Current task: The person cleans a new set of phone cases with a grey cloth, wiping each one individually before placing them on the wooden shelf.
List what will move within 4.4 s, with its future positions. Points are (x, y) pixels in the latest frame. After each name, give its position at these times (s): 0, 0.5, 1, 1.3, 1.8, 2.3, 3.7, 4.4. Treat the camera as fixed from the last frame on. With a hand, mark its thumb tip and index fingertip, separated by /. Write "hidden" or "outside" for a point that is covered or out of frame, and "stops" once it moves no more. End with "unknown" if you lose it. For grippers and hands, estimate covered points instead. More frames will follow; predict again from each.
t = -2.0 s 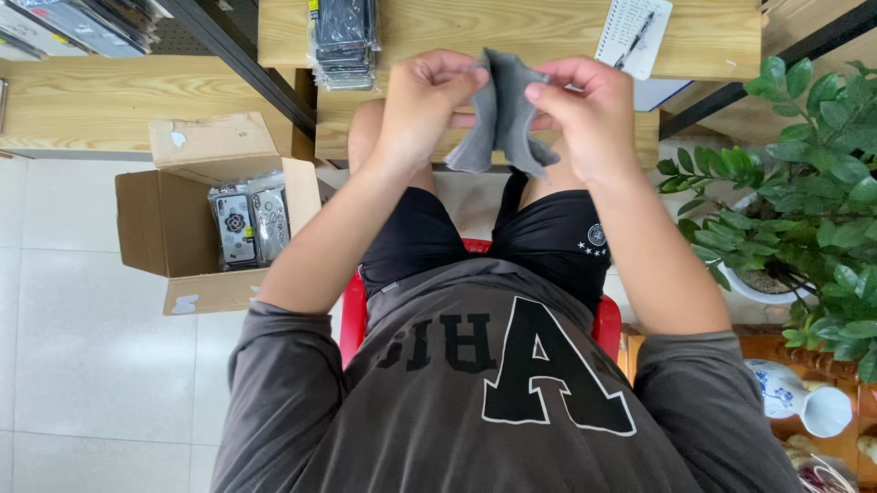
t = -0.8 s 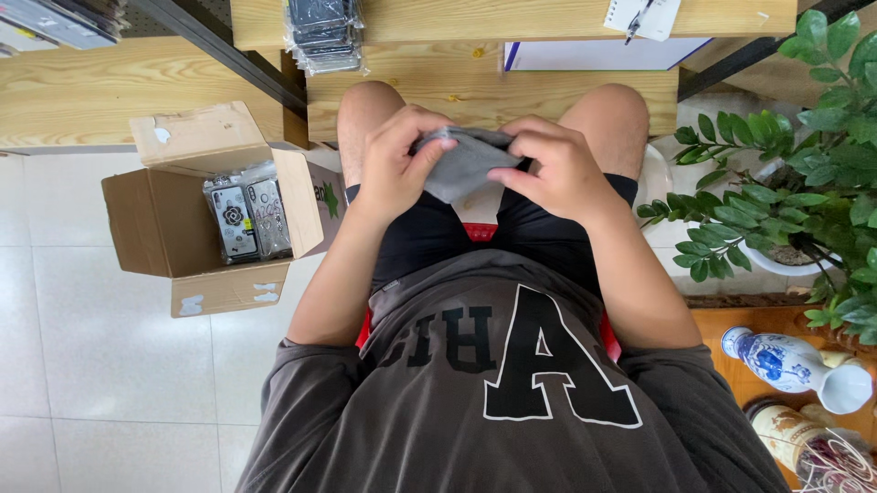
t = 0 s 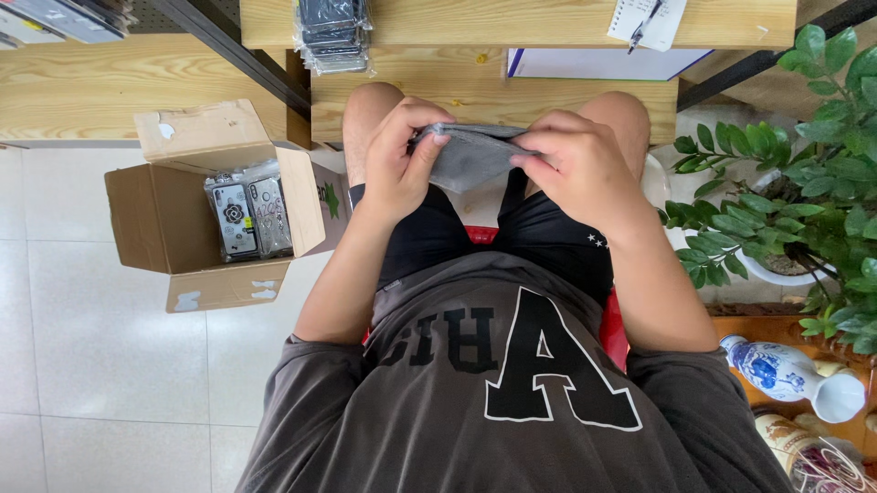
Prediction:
grey cloth: (473, 155) (475, 146) (495, 170) (482, 155) (495, 169) (499, 168) (513, 158) (545, 169)
plain black phone case in plastic bag: (332, 11) (332, 11) (332, 11) (332, 11) (332, 11) (332, 11) (348, 65) (485, 148)
left hand: (444, 134)/(453, 124) (412, 115)/(415, 108) (495, 147)/(485, 146) (440, 122)/(440, 126) (454, 126)/(444, 132) (464, 147)/(493, 162) (376, 149)/(350, 119) (475, 193)/(478, 149)
right hand: (515, 162)/(521, 158) (517, 156)/(560, 94) (500, 158)/(501, 131) (525, 177)/(529, 179) (525, 146)/(505, 145) (519, 143)/(500, 156) (538, 136)/(527, 139) (528, 180)/(532, 143)

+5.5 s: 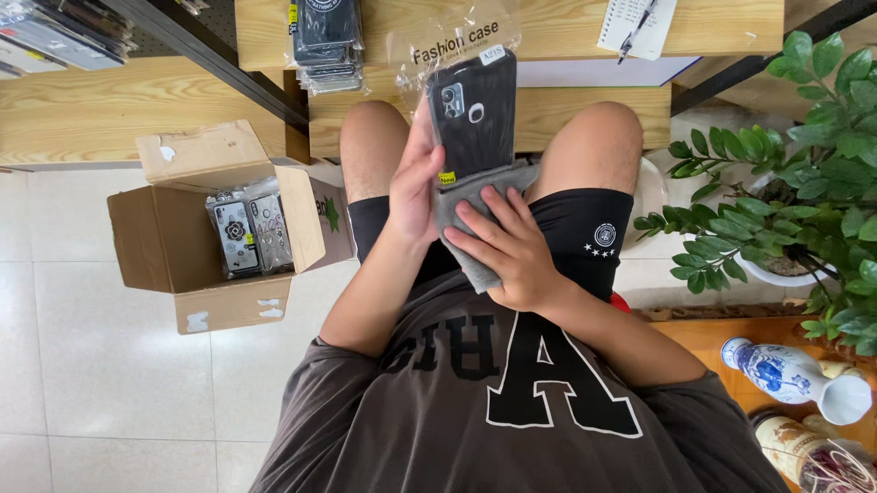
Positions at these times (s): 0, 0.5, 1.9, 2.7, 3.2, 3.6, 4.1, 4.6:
grey cloth: (482, 219) (581, 130) (466, 188) (525, 164) (481, 210) (565, 141) (487, 132) (565, 114)
plain black phone case in plastic bag: (476, 126) (498, 167) (466, 119) (416, 108) (403, 105) (471, 158) (471, 189) (484, 182)
left hand: (439, 154)/(440, 89) (467, 190)/(478, 131) (418, 135)/(441, 99) (411, 134)/(377, 101) (420, 133)/(383, 103) (473, 176)/(456, 115) (480, 209)/(499, 176) (483, 199)/(489, 142)
right hand: (472, 265)/(448, 237) (577, 172)/(586, 103) (447, 243)/(429, 207) (551, 170)/(538, 156) (502, 197)/(492, 187) (580, 180)/(600, 147) (498, 178)/(474, 130) (559, 163)/(565, 93)

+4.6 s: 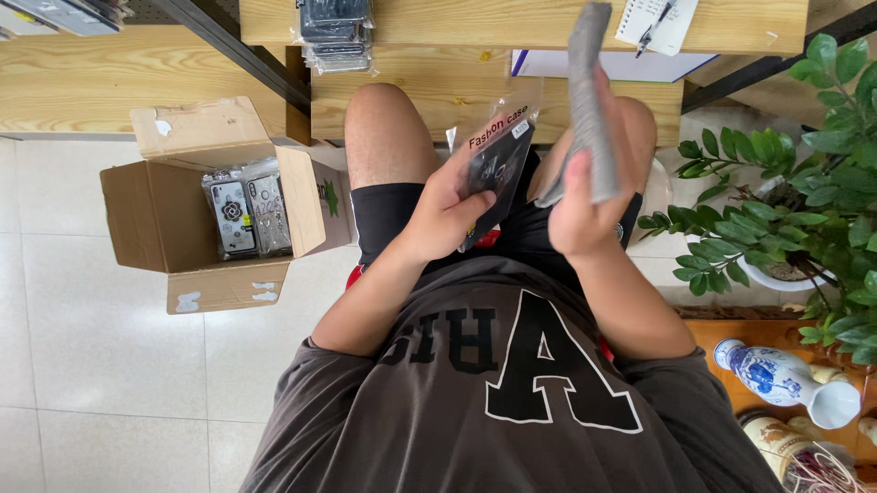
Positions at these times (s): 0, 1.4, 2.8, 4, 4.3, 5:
grey cloth: (589, 110) (516, 174) (537, 160) (522, 91) (571, 76) (520, 113)
plain black phone case in plastic bag: (496, 175) (437, 114) (453, 91) (486, 206) (483, 147) (486, 208)
left hand: (492, 193)/(503, 134) (396, 91)/(391, 50) (382, 99)/(405, 56) (476, 170)/(497, 119) (445, 165)/(462, 118) (471, 185)/(482, 121)
right hand: (580, 161)/(590, 87) (520, 184)/(519, 161) (553, 153)/(551, 130) (478, 171)/(484, 103) (629, 82)/(607, 35) (482, 177)/(473, 125)

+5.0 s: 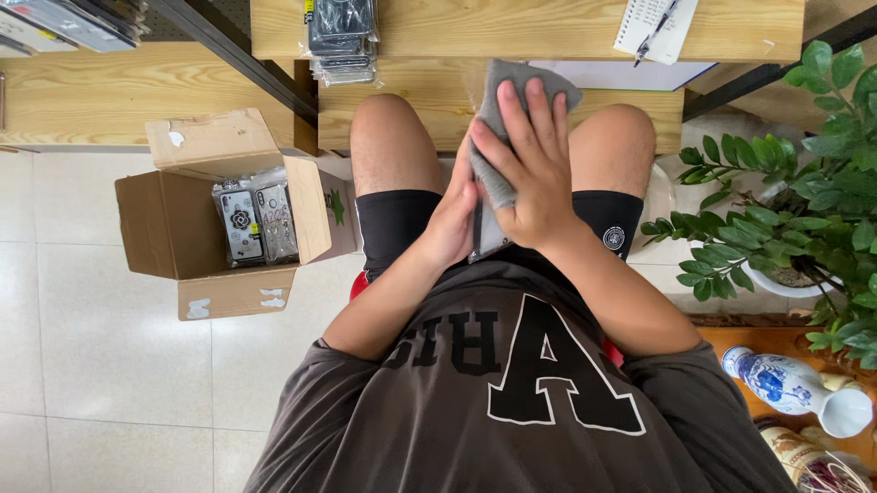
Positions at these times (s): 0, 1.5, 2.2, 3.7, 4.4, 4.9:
grey cloth: (518, 120) (590, 139) (553, 122) (490, 192) (561, 133) (507, 149)
plain black phone case in plastic bag: (486, 212) (498, 194) (484, 190) (489, 144) (480, 169) (483, 208)
left hand: (471, 190)/(482, 129) (485, 220)/(496, 126) (475, 218)/(454, 105) (450, 124)/(466, 129) (468, 182)/(462, 119) (450, 172)/(495, 147)
right hand: (482, 182)/(472, 132) (602, 173)/(601, 108) (586, 75)/(586, 92) (474, 231)/(470, 195) (564, 156)/(559, 111) (481, 205)/(467, 164)

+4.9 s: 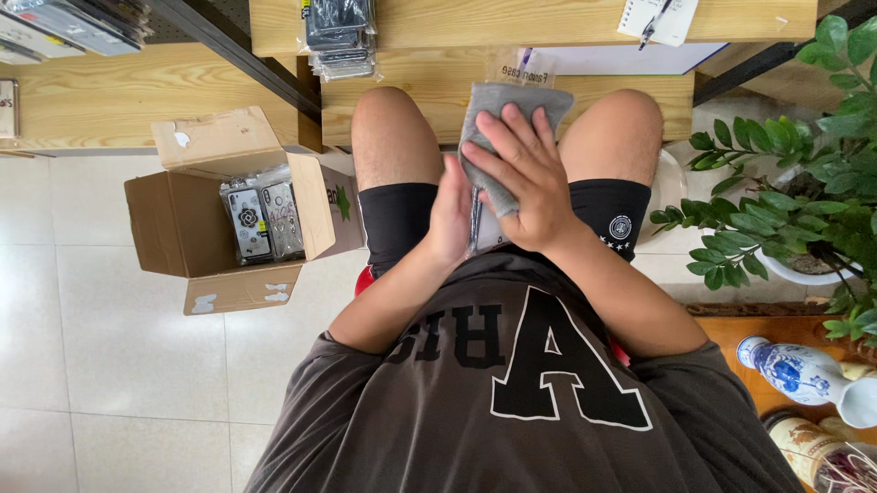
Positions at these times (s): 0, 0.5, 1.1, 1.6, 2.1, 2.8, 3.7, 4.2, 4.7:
grey cloth: (507, 137) (565, 107) (542, 161) (519, 176) (513, 118) (475, 230) (521, 189) (523, 198) (526, 206)
plain black phone case in plastic bag: (485, 199) (482, 188) (467, 181) (469, 172) (471, 175) (433, 124) (473, 116) (481, 143) (484, 130)
left hand: (451, 162)/(496, 136) (483, 214)/(487, 134) (458, 196)/(464, 143) (450, 126)/(494, 123) (426, 128)/(494, 109) (373, 112)/(458, 63) (471, 132)/(469, 69) (450, 106)/(519, 85) (457, 87)/(485, 99)
right hand: (481, 195)/(466, 154) (585, 114)/(568, 82) (556, 137)/(534, 136) (529, 155)/(511, 154) (489, 208)/(486, 127) (474, 266)/(463, 239) (551, 165)/(537, 163) (545, 165)/(529, 174) (548, 163)/(530, 163)

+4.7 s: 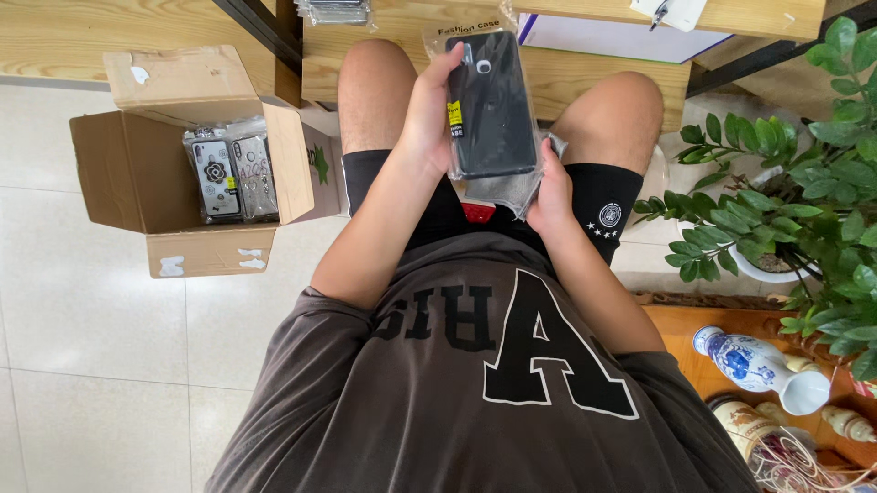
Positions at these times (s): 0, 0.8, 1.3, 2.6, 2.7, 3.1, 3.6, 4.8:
grey cloth: (518, 189) (503, 167) (498, 171) (496, 175) (495, 173) (508, 158) (566, 133) (498, 154)
plain black phone case in plastic bag: (489, 104) (502, 32) outside outside outside outside hidden hidden
black phone case with white ape logo in plastic bag: outside outside outside outside outside (399, 39) (485, 36) (503, 52)
left hand: (464, 54)/(493, 71) outside/(490, 5) (520, 53)/outside outside/(294, 2) (323, 4)/(297, 5) (417, 121)/(394, 73) (487, 146)/(468, 65) (405, 130)/(479, 62)
right hand: (545, 146)/(526, 144) (540, 148)/(525, 147) (532, 157)/(517, 154) (530, 155)/(516, 154) (528, 154)/(515, 151) (532, 135)/(522, 145) (608, 147)/(595, 129) (469, 208)/(453, 155)

